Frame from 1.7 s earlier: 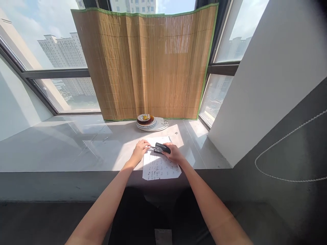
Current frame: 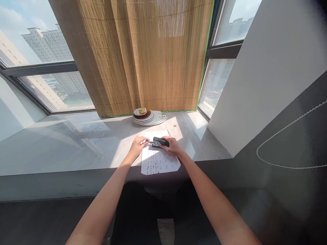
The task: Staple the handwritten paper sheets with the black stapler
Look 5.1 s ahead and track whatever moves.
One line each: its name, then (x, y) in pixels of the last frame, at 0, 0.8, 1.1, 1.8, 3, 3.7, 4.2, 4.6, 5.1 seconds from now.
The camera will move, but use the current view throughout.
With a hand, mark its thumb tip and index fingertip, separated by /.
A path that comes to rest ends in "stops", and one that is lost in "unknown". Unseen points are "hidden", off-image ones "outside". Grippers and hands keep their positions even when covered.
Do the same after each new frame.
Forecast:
black stapler: (160, 142) (162, 141) (159, 146) (188, 145) (178, 140) (169, 132) stops
handwritten paper sheets: (159, 155) (159, 155) (159, 155) (161, 151) (159, 154) (162, 160) stops
left hand: (148, 142)/(150, 142) (147, 143)/(148, 141) (149, 147)/(150, 142) (150, 148)/(153, 145) (177, 156)/(168, 145) (161, 145)/(166, 140) stops
right hand: (161, 146)/(159, 140) (163, 144)/(161, 138) (159, 147)/(157, 143) (186, 146)/(186, 141) (177, 142)/(175, 137) (170, 133)/(164, 127) (168, 132)/(163, 129) stops

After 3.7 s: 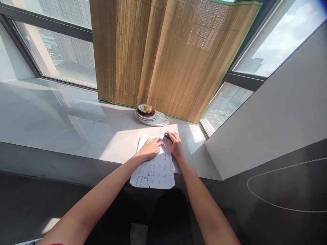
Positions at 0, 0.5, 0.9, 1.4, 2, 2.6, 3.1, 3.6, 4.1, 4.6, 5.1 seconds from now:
black stapler: (168, 137) (167, 136) (167, 135) (167, 137) (166, 137) (175, 134) (159, 141) (172, 146) stops
handwritten paper sheets: (154, 163) (153, 162) (153, 161) (153, 161) (153, 161) (153, 161) (153, 166) (164, 160) (144, 161) (114, 154) (144, 157)
left hand: (159, 148)/(164, 145) (159, 148)/(164, 144) (159, 147)/(163, 142) (159, 147)/(163, 143) (159, 148)/(163, 144) (157, 146)/(160, 143) (150, 139)/(153, 139) (101, 133)/(95, 128) (102, 134)/(97, 129) (97, 135)/(97, 129) (103, 136)/(107, 130)
right hand: (170, 139)/(166, 131) (168, 137)/(164, 132) (168, 136)/(164, 131) (167, 136)/(163, 133) (166, 140)/(161, 134) (176, 137)/(176, 133) (159, 144)/(159, 142) (177, 137)/(177, 134) (153, 135)/(150, 131) (127, 130)/(125, 123) (155, 134)/(151, 130)

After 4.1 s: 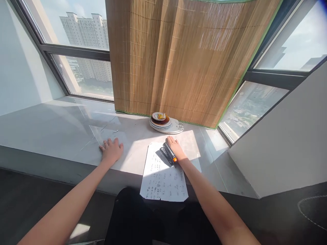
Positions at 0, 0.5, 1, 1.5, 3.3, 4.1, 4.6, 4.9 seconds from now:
black stapler: (169, 153) (169, 153) (169, 153) hidden (159, 155) (173, 153) (169, 157) (172, 158)
handwritten paper sheets: (163, 172) (134, 165) (163, 167) (165, 169) (168, 168) stops
left hand: (121, 144)/(117, 140) (117, 145)/(116, 139) (123, 146)/(126, 140) (159, 159)/(163, 150) unknown
right hand: (169, 144)/(165, 139) (144, 139)/(141, 132) (171, 142)/(167, 138) unknown

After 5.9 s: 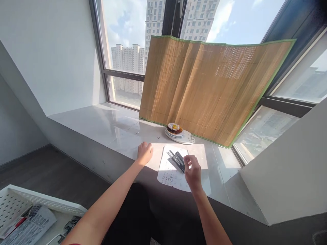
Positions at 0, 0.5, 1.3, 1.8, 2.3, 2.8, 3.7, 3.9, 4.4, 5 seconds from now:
small strip of staples: (158, 136) (158, 136) hidden hidden (167, 147) (166, 154) hidden hidden hidden hidden
left hand: (155, 147)/(154, 148) (150, 152)/(150, 147) unknown
right hand: (186, 159)/(184, 161) (204, 153)/(201, 154) (198, 163)/(197, 163) (193, 158)/(191, 160) (178, 162)/(177, 155) (177, 162)/(176, 156) stops

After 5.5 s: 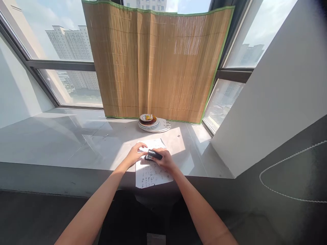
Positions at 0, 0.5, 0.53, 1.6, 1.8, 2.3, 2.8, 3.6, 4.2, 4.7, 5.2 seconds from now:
black stapler: (154, 156) (171, 153) (174, 151) (165, 139) (164, 139) (164, 138) (163, 139) (168, 137) (154, 148) (175, 146) (159, 149)
handwritten paper sheets: (152, 165) (155, 163) (155, 163) (155, 166) (154, 166) (155, 166) (154, 166) (155, 166) (152, 167) (172, 163) (174, 163)
left hand: (145, 152)/(147, 149) (145, 149)/(149, 147) (145, 149)/(149, 147) (147, 150)/(151, 149) (147, 150)/(151, 149) (146, 150)/(151, 149) (146, 150)/(150, 149) (146, 149)/(150, 148) (143, 150)/(146, 148) (130, 154)/(131, 148) (129, 154)/(130, 149)
right hand: (152, 158)/(150, 151) (170, 154)/(167, 149) (174, 153)/(171, 148) (166, 141)/(161, 136) (166, 141)/(161, 135) (165, 141)/(161, 136) (166, 141)/(160, 136) (170, 140)/(169, 134) (155, 153)/(156, 150) (176, 146)/(178, 147) (179, 143)/(179, 138)

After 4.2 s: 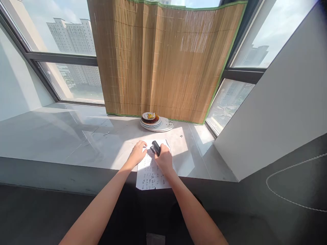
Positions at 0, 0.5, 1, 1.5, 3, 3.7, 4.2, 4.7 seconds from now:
black stapler: (156, 148) (178, 147) (161, 149) stops
handwritten paper sheets: (154, 167) (175, 164) (176, 164) (158, 162) stops
left hand: (144, 150)/(148, 147) (131, 153)/(132, 147) (131, 153)/(132, 148) (131, 154)/(132, 148) (118, 149)/(123, 149) (122, 194)/(130, 195) unknown
right hand: (158, 153)/(158, 150) (179, 147)/(180, 147) (181, 144)/(181, 139) (181, 143)/(181, 138) (164, 144)/(165, 138) (167, 144)/(166, 142) (167, 144)/(167, 141) (164, 141)/(164, 140)

